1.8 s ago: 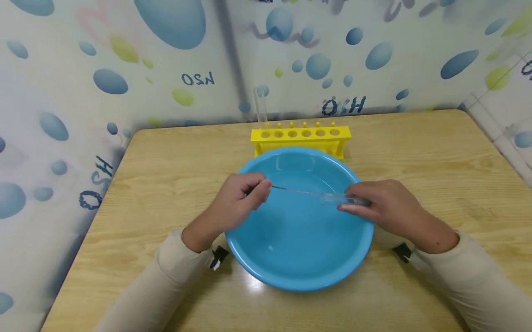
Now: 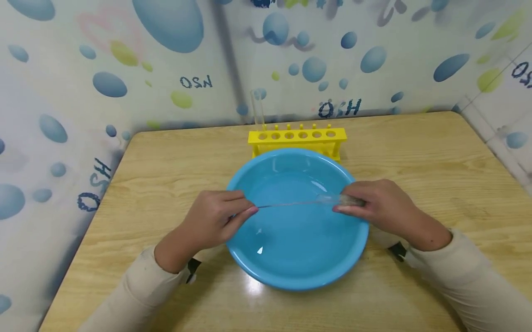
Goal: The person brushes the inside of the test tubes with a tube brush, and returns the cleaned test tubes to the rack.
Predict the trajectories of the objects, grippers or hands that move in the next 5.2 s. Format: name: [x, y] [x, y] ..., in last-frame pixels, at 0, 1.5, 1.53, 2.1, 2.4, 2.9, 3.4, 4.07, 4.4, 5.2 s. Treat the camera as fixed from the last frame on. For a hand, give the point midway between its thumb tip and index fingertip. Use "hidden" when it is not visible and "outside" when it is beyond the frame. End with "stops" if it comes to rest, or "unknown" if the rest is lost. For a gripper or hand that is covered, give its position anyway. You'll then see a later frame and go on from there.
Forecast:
wire test tube brush: [313, 202] [303, 203] [303, 203] [300, 202] [300, 201] [300, 200] [296, 199] [288, 205] [289, 196] [289, 199]
left hand: [252, 213] [233, 219] [232, 219] [225, 213] [225, 217] [224, 212] [220, 210] [211, 220] [217, 209] [212, 203]

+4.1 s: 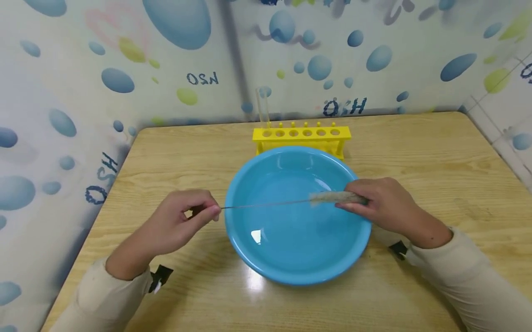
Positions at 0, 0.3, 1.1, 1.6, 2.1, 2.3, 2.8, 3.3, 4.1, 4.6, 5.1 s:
wire test tube brush: [292, 201] [294, 193] [293, 195] [292, 196] [281, 193] [278, 191] [282, 191] [286, 190] [306, 191] [315, 193] [325, 195]
left hand: [216, 215] [223, 204] [217, 198] [214, 200] [204, 194] [199, 192] [208, 196] [213, 197] [234, 202] [249, 203] [267, 207]

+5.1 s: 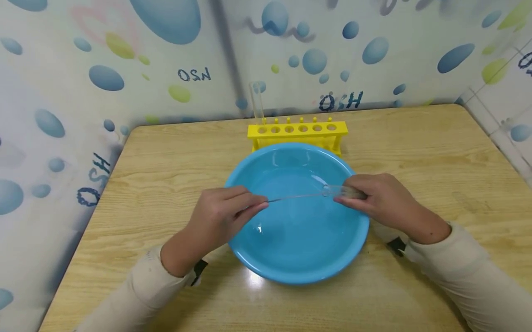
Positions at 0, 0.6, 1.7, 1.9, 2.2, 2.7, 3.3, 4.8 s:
wire test tube brush: [321, 194] [328, 193] [336, 196] stops
left hand: [263, 207] [275, 208] [290, 209] [291, 210] [291, 210] [286, 204] [290, 207] [287, 202]

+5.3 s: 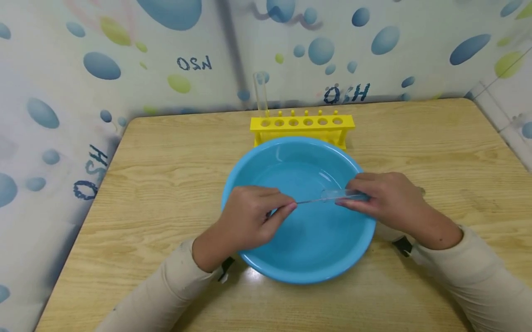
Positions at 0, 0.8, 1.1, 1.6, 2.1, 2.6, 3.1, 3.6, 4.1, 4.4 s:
wire test tube brush: [342, 196] [341, 195] [341, 194] [341, 193] [341, 194] [339, 195] [337, 194] [338, 195] [335, 196] [331, 196]
left hand: [291, 209] [292, 205] [294, 199] [292, 201] [296, 207] [293, 205] [289, 201] [292, 205] [285, 205] [277, 204]

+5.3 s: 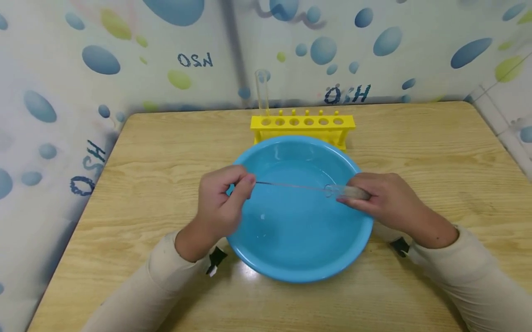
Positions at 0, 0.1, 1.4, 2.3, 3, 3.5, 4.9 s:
wire test tube brush: [309, 188] [305, 187] [286, 186] [282, 182] [274, 179] [266, 177] [239, 173]
left hand: [245, 186] [239, 185] [208, 183] [203, 176] [190, 169] [178, 164] [135, 156]

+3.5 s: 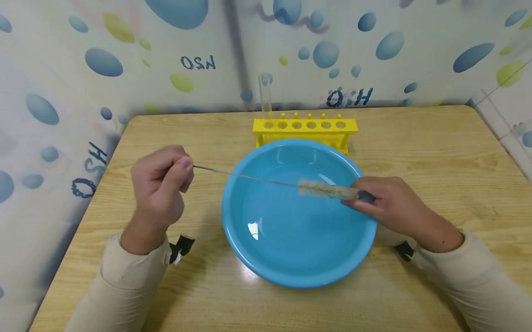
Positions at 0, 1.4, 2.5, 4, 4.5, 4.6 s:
wire test tube brush: [270, 181] [243, 176] [281, 209] [272, 210] stops
clear glass test tube: [374, 197] [376, 197] [376, 196] [388, 80] [369, 83] [362, 90]
left hand: [182, 167] [139, 159] [229, 180] [220, 183] [223, 186] [223, 186]
right hand: [341, 202] [342, 201] [341, 197] [366, 79] [350, 83] [346, 87]

